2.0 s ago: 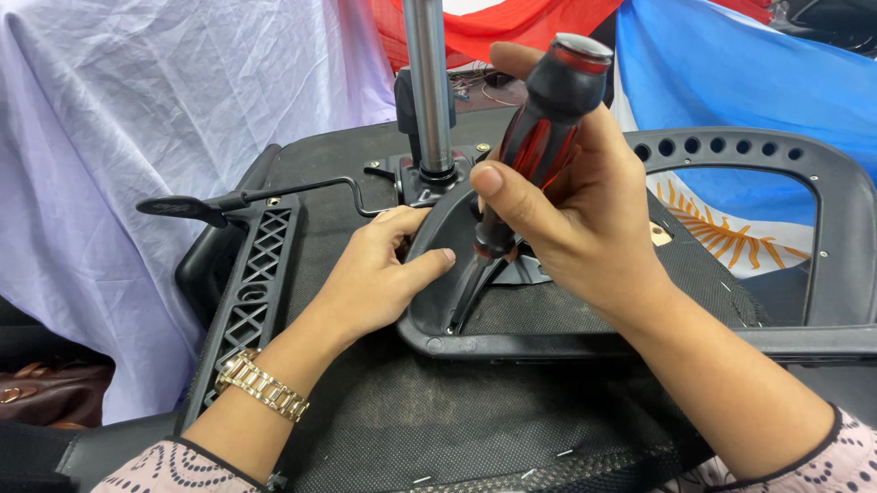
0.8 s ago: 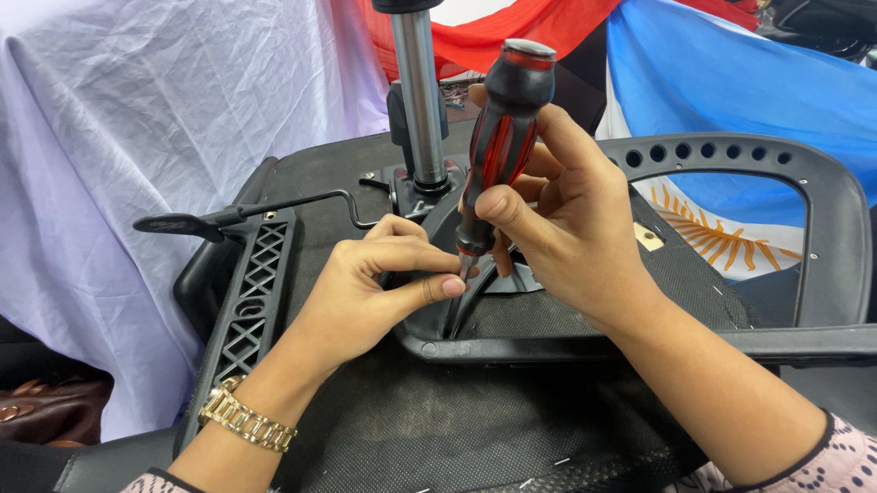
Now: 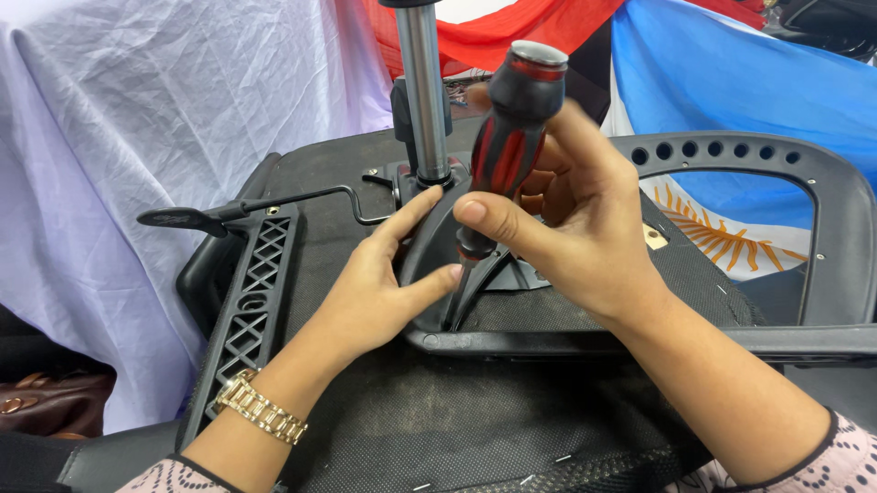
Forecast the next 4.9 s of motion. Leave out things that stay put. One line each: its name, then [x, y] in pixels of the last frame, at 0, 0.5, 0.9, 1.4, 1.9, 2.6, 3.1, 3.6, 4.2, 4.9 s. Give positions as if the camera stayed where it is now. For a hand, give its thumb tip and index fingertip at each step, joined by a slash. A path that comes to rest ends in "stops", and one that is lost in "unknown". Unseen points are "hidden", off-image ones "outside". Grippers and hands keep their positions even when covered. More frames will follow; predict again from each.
red and black screwdriver: [504, 162] [518, 136] [559, 148] [546, 160] [637, 134] [589, 157] [619, 153] [609, 219] [598, 274] [537, 368]
black plastic armrest frame with holes: [665, 156] [669, 154] [666, 159] [665, 164] [656, 60] [657, 45] [655, 38] [634, 49] [632, 52] [631, 58]
left hand: [451, 269]/[439, 195] [439, 268]/[441, 194] [435, 262]/[444, 192] [483, 218]/[444, 225] [471, 166]/[442, 191] [459, 178]/[458, 145] [461, 166]/[456, 116] [456, 167]/[447, 124] stops
right hand: [466, 211]/[492, 108] [516, 141]/[507, 103] [534, 170]/[555, 128] [524, 174]/[561, 123] [678, 85]/[631, 85] [626, 111]/[600, 124] [659, 131]/[648, 117] [555, 216]/[624, 185] [534, 260]/[619, 228] [478, 370]/[540, 322]

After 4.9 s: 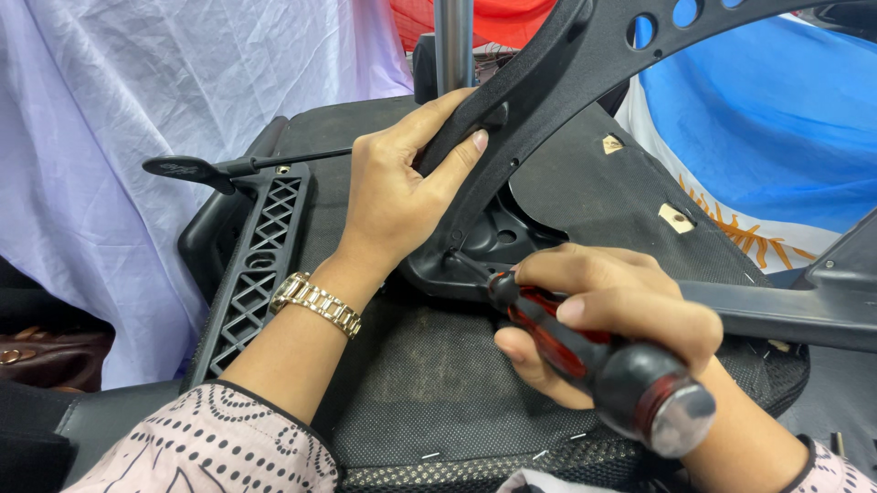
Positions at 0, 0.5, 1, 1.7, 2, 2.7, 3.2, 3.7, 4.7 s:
red and black screwdriver: [565, 342] [482, 366] [450, 205] [497, 142] [483, 168] [505, 139] [514, 130] [489, 119] [476, 112]
black plastic armrest frame with holes: [687, 22] [691, 8] [695, 32] [688, 47] [677, 56] [670, 62] [665, 67] [682, 74] [665, 108]
left hand: [483, 135]/[474, 90] [481, 130]/[472, 87] [474, 164]/[471, 112] [473, 164]/[476, 117] [470, 160]/[477, 120] [473, 158]/[475, 118] [475, 159]/[476, 122] [480, 163]/[474, 127] [472, 183]/[460, 185]
right hand: [500, 342]/[573, 295] [439, 347]/[453, 288] [441, 256]/[439, 129] [491, 187]/[511, 57] [463, 219]/[486, 137] [475, 185]/[484, 83] [487, 165]/[497, 72] [491, 149]/[493, 49] [456, 150]/[478, 51]

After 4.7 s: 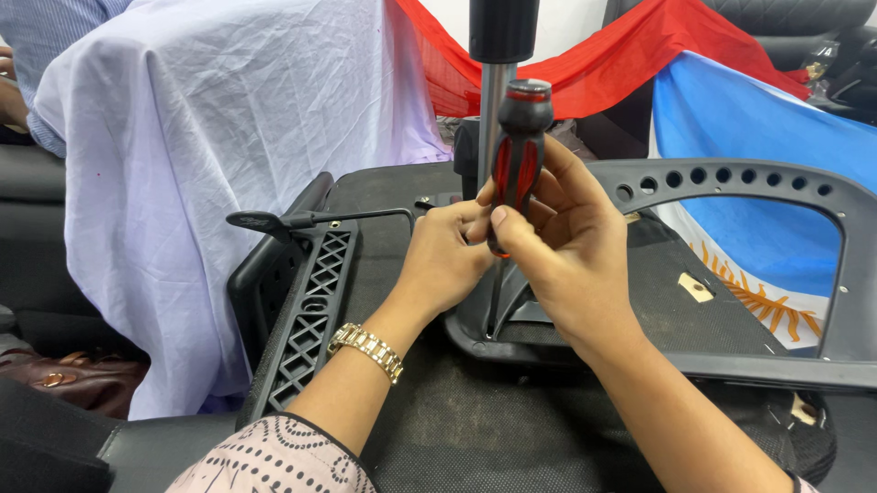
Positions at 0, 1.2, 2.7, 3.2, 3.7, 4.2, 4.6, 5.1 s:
red and black screwdriver: [514, 185] [498, 187] [518, 186] [530, 199] [501, 189] [528, 181] [599, 177] [681, 229]
black plastic armrest frame with holes: [673, 182] [688, 219] [688, 216] [684, 213] [688, 209] [684, 213] [714, 150] [683, 151]
left hand: [501, 238]/[489, 239] [496, 254]/[498, 251] [500, 252]/[513, 227] [508, 244]/[504, 226] [509, 241]/[515, 230] [514, 240]/[516, 216] [514, 214]/[518, 173] [515, 199]/[521, 158]
right hand: [497, 215]/[516, 137] [506, 211]/[496, 155] [512, 227]/[497, 181] [509, 236]/[493, 197] [489, 232]/[485, 199] [511, 206]/[501, 183] [577, 203]/[578, 150] [648, 225]/[709, 182]

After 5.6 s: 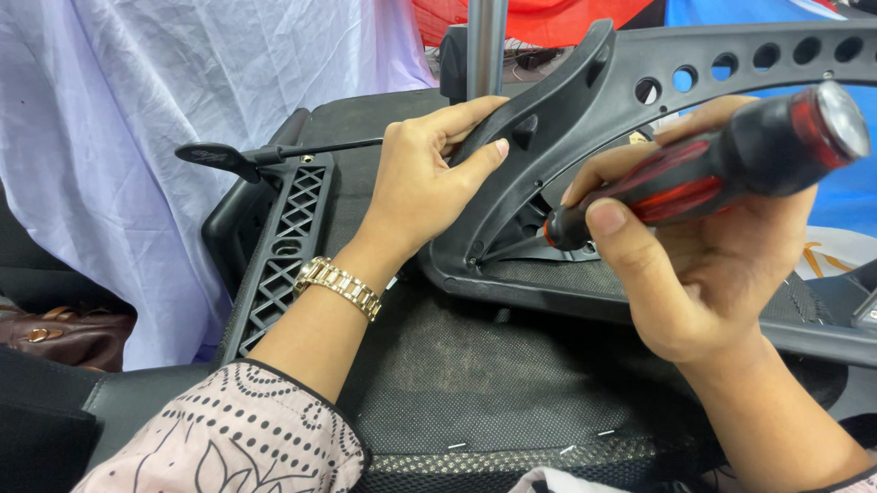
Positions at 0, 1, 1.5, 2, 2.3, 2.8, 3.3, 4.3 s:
red and black screwdriver: [660, 189] [480, 168] [532, 166] [482, 154] [505, 133] [489, 144] [472, 144] [510, 115]
black plastic armrest frame with holes: [687, 86] [719, 85] [734, 79] [740, 75] stops
left hand: [502, 146]/[507, 99] [505, 172]/[481, 153] [485, 166]/[485, 119] [485, 175]/[480, 162] [479, 175]/[464, 168] [482, 172]/[479, 161] [486, 176]/[484, 163] [487, 168]/[499, 132]
right hand: [601, 206]/[679, 148] [446, 234]/[465, 141] [505, 231]/[495, 153] [471, 214]/[467, 139] [483, 186]/[474, 98] [489, 196]/[473, 102] [458, 193]/[463, 103] [487, 159]/[501, 82]

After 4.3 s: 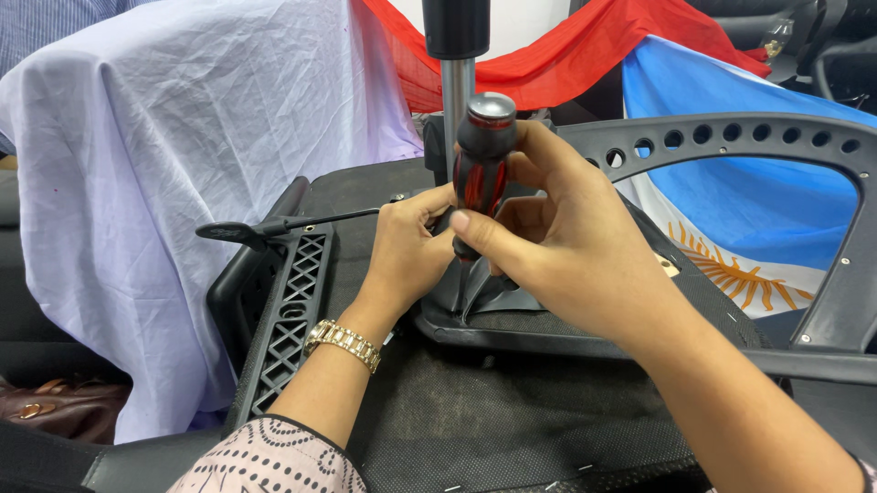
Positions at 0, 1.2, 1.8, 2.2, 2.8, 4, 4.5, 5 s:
black plastic armrest frame with holes: [673, 144] [659, 164] [654, 176] [653, 176] [651, 174] [653, 175] [662, 175] [665, 174]
left hand: [467, 223]/[475, 192] [473, 220]/[472, 200] [476, 223]/[479, 198] [484, 225]/[478, 198] [482, 229]/[473, 214] [480, 229]/[471, 210] [483, 228]/[477, 200] [484, 228]/[477, 202]
right hand: [461, 225]/[469, 160] [463, 217]/[472, 152] [467, 211]/[483, 148] [477, 206]/[491, 121] [459, 211]/[455, 140] [470, 194]/[480, 86] [464, 198]/[482, 94] [463, 192]/[475, 103]

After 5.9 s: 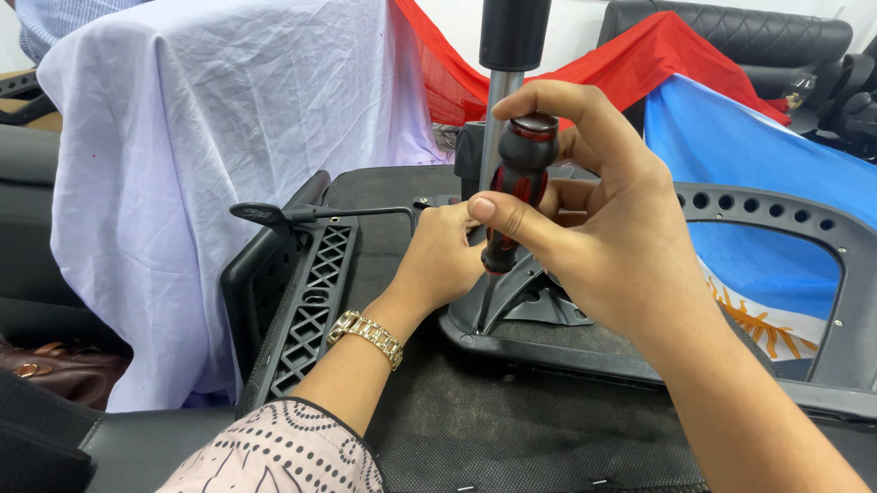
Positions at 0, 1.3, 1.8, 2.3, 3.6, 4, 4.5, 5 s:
red and black screwdriver: [514, 194] [527, 195] [529, 194] [535, 193] [684, 245] [703, 244] [789, 249] [841, 254]
black plastic armrest frame with holes: [700, 204] [705, 201] [701, 199] [692, 200] [649, 232] [636, 232] [620, 205] [603, 173]
left hand: [507, 234]/[500, 220] [508, 230]/[503, 205] [504, 230]/[499, 203] [507, 234]/[506, 204] [543, 213]/[539, 186] [578, 217]/[567, 191] [533, 178]/[536, 172] [477, 160]/[493, 138]
right hand: [478, 205]/[508, 112] [511, 208]/[516, 115] [527, 202]/[532, 102] [514, 208]/[540, 98] [739, 177]/[714, 190] [753, 193]/[743, 190] [854, 176]/[835, 194] [857, 151]/outside

